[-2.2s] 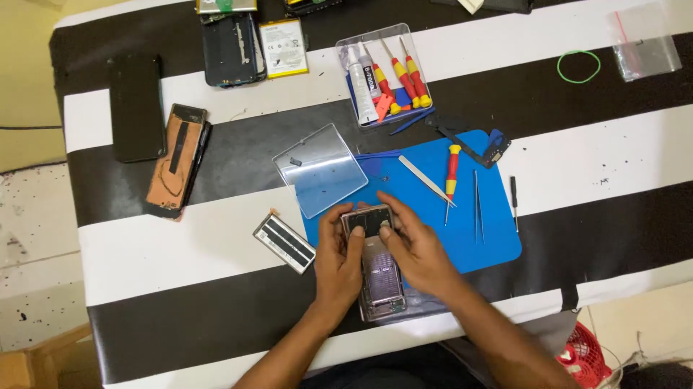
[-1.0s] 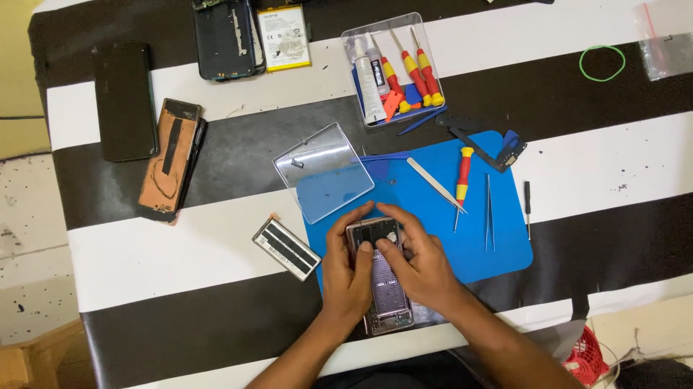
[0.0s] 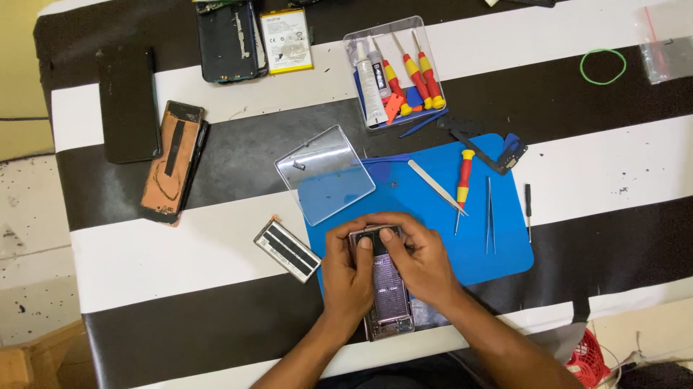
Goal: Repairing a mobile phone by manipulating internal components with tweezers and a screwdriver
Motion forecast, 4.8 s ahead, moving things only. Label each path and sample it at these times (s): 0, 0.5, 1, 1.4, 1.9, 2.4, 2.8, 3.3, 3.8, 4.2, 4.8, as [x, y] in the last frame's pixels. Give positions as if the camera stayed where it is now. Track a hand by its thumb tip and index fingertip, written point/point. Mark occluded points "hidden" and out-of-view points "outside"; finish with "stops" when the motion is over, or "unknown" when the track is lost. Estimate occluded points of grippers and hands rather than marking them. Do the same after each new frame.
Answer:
opened pink smartphone: [384, 283] [384, 281] [383, 281] [381, 279] [373, 281] [348, 280] [362, 281] [369, 272] stops
black motherboard cover plate: [376, 242] [377, 240] [378, 238] [375, 236] [363, 233] [331, 230] [349, 231] [359, 228] [359, 229] [356, 226] [354, 224]
small black screwdriver: [528, 210] [528, 210] [528, 210] [528, 210] [528, 210] [533, 208] [541, 206] [406, 242] [407, 248] [401, 254] [393, 262]
left hand: [364, 242]/[361, 230] [363, 235]/[362, 226] [361, 242]/[361, 220] [362, 238]/[361, 217] [361, 235]/[351, 213] [324, 234]/[323, 224] [347, 231]/[343, 219] [354, 227]/[352, 212] [352, 224]/[355, 210] [352, 236]/[352, 209] [351, 226]/[350, 214]
right hand: [385, 231]/[371, 214] [384, 236]/[370, 217] [386, 233]/[374, 213] [387, 246]/[377, 208] [444, 219]/[448, 195] [532, 206]/[544, 187] [543, 212]/[546, 178] [414, 241]/[422, 220] [419, 250]/[430, 246] [408, 258]/[422, 259] [401, 276]/[415, 270]

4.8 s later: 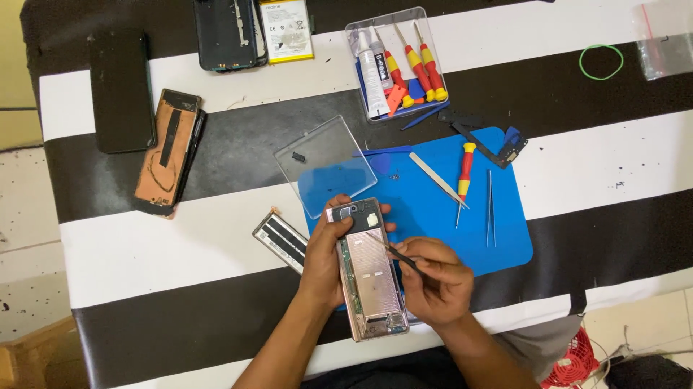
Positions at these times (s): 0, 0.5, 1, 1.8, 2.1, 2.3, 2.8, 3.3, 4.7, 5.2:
small black screwdriver: [396, 254] [391, 255] [384, 255] [391, 247] [388, 252] [387, 255] [382, 255] [387, 247] stops
right hand: [404, 268]/[419, 261] [393, 271]/[407, 269] [385, 281]/[390, 277] [394, 256]/[402, 251] [392, 270]/[403, 270] [391, 274]/[396, 270] [385, 278]/[399, 279] [390, 261]/[403, 260] [393, 254]/[395, 256] [395, 273]/[409, 271]

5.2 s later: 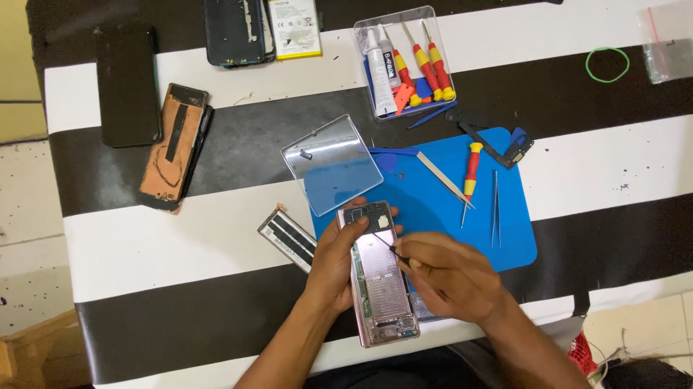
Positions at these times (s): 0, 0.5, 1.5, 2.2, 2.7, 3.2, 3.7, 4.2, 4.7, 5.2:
black motherboard cover plate: [367, 218] [366, 218] [369, 221] [370, 220] [370, 220] [367, 217] [368, 217] [369, 219] [373, 221] [382, 234]
small black screwdriver: [396, 252] [392, 255] [397, 253] [399, 245] [401, 240] [405, 239] [404, 242] [407, 250] [416, 242] [424, 234]
left hand: [367, 219]/[367, 202] [365, 217]/[366, 201] [376, 230]/[371, 201] [377, 230]/[373, 204] [375, 228]/[373, 203] [365, 223]/[370, 202] [363, 224]/[370, 202] [370, 226]/[372, 203] [374, 226]/[371, 207] [386, 236]/[381, 220]
right hand: [401, 272]/[416, 270] [396, 272]/[409, 271] [401, 256]/[403, 262] [396, 244]/[401, 246] [397, 240]/[398, 235] [407, 243]/[419, 237] [406, 245]/[419, 240] [409, 260]/[422, 254] [393, 237]/[387, 193] [399, 231]/[388, 210]

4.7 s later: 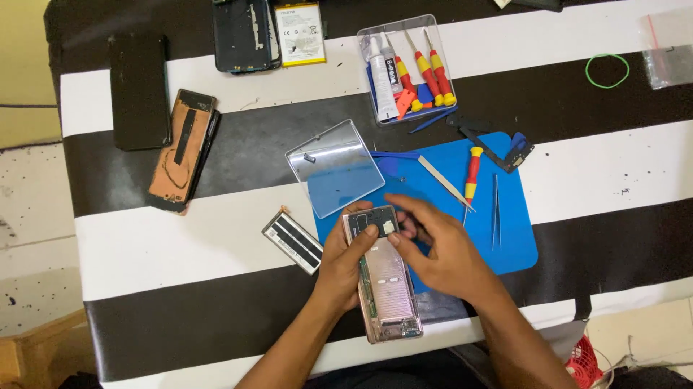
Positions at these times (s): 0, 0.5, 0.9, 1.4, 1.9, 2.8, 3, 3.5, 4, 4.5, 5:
opened pink smartphone: [382, 274] [387, 280] [385, 282] [392, 282] [402, 283] [396, 278] [397, 279] [398, 280] [401, 282] [397, 282] [391, 279]
black motherboard cover plate: [372, 223] [382, 236] [379, 243] [386, 240] [393, 234] [387, 224] [387, 224] [389, 228] [391, 233] [389, 237] [382, 233]
small black screwdriver: [414, 243] [422, 236] [429, 230] hidden hidden hidden hidden hidden hidden hidden hidden
left hand: [374, 228]/[371, 209] [385, 238]/[381, 222] [384, 242]/[383, 230] [367, 237]/[382, 226] [387, 263]/[385, 216] [373, 244]/[379, 206] [373, 242]/[378, 201] [382, 237]/[384, 212] [389, 240]/[386, 219] [369, 233]/[390, 220] [384, 245]/[381, 216]
right hand: [392, 238]/[386, 196] [399, 233]/[387, 212] [404, 236]/[396, 223] [404, 224]/[388, 216] [409, 211]/[393, 208] [384, 232]/[385, 215] [386, 232]/[385, 213] [391, 233]/[389, 218] [401, 221]/[389, 216] [405, 225]/[390, 221] [409, 221]/[393, 208]

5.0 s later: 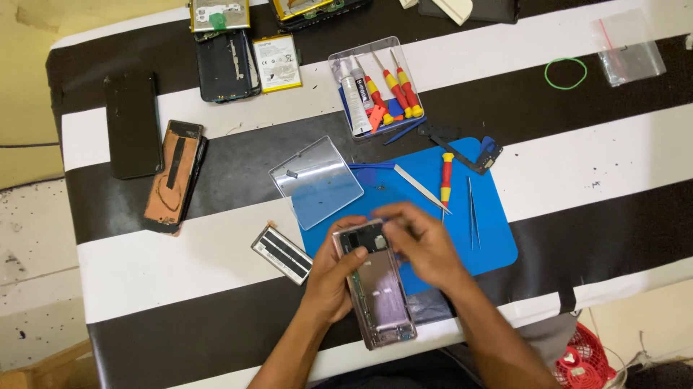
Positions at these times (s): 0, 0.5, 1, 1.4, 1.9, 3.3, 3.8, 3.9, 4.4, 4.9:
opened pink smartphone: [375, 283] [372, 275] [380, 279] [379, 271] [380, 275] [377, 271] [376, 266] [376, 266] [372, 266] [376, 274]
black motherboard cover plate: [364, 240] [369, 227] [387, 239] [381, 228] [381, 236] [369, 234] [368, 227] [369, 227] [366, 228] [366, 220]
small black screwdriver: hidden [501, 176] [496, 184] [492, 191] stops
silver tweezers: [421, 188] [421, 188] [421, 188] [413, 181] [411, 158] [410, 184] [410, 187] [411, 187] [424, 185] [417, 253]
left hand: [364, 250]/[363, 224] [359, 236]/[371, 209] [384, 246]/[390, 223] [383, 229]/[388, 213] [381, 244]/[384, 220] [370, 250]/[365, 224] [368, 249]/[366, 212] [370, 251]/[368, 212] [364, 243]/[366, 215] [347, 213]/[366, 204]
right hand: [388, 226]/[375, 216] [494, 182]/[496, 166] [458, 186]/[464, 177] [418, 190]/[426, 187] [411, 175]/[412, 150] [398, 195]/[405, 190] [395, 194]/[406, 188] [396, 193]/[404, 188] [404, 191]/[413, 184] [400, 262]/[410, 240]

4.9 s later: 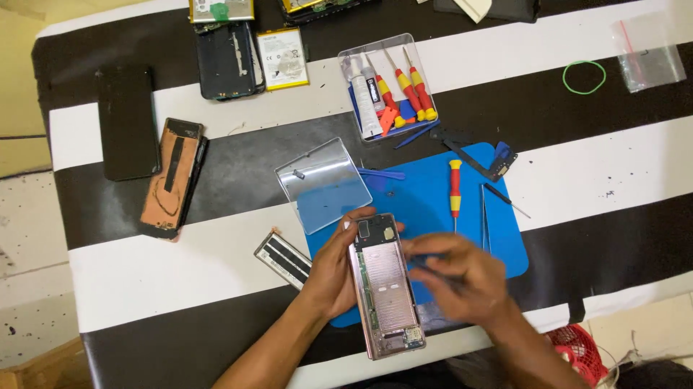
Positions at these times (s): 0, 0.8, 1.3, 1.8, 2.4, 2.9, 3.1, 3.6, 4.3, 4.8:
opened pink smartphone: [386, 286] [386, 291] [386, 292] [385, 293] [382, 290] [378, 292] [374, 294] [375, 293] [374, 295] [372, 282]
black motherboard cover plate: [375, 230] [375, 233] [374, 233] [374, 233] [373, 230] [374, 234] [374, 238] [379, 245] [443, 214] [417, 223]
silver tweezers: [433, 270] [416, 276] [423, 250] [414, 265] [420, 262] [444, 249] [469, 222] [400, 233] stops
left hand: [356, 222]/[375, 213] [354, 223]/[372, 214] [347, 221]/[368, 215] [347, 218]/[374, 210] [348, 218]/[372, 212] [351, 225]/[372, 219] [350, 223]/[372, 222] [354, 228]/[379, 233] [362, 230]/[383, 230] [377, 244]/[383, 223]
right hand: [413, 277]/[426, 257] [389, 274]/[401, 261] [399, 244]/[413, 245] [389, 256]/[400, 256] [395, 254]/[409, 255] [423, 247]/[438, 244] [455, 225]/[464, 214] [406, 264]/[417, 218] [437, 236]/[445, 202] [443, 243]/[452, 209]

